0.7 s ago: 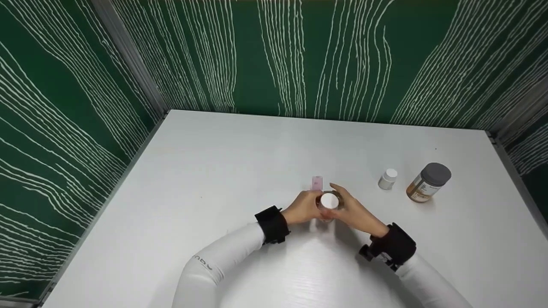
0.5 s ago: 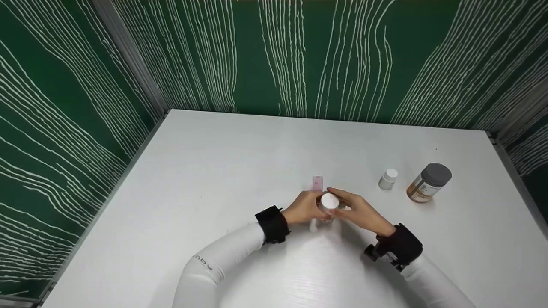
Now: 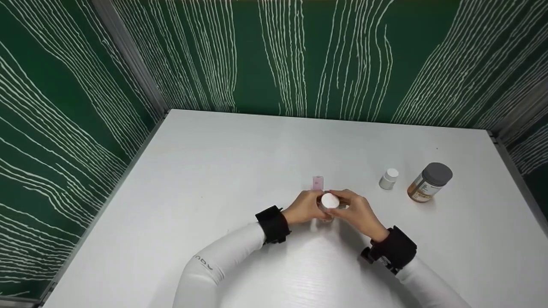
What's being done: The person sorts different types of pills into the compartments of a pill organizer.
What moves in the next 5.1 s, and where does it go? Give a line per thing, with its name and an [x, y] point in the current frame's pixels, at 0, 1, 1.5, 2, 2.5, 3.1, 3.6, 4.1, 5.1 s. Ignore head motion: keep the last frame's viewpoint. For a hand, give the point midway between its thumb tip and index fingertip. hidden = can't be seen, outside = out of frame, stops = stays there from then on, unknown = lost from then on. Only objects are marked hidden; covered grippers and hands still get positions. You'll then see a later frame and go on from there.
medium white pill bottle with white cap: [329, 205] [329, 205] [330, 205] [341, 196] [362, 169] stops
left hand: [343, 207] [342, 209] [343, 208] [336, 201] [327, 201] [324, 201] [323, 201] [323, 197] [327, 169]
right hand: [339, 200] [338, 202] [337, 202] [352, 189] [373, 162] [372, 161] [372, 159] [375, 151] [344, 196]

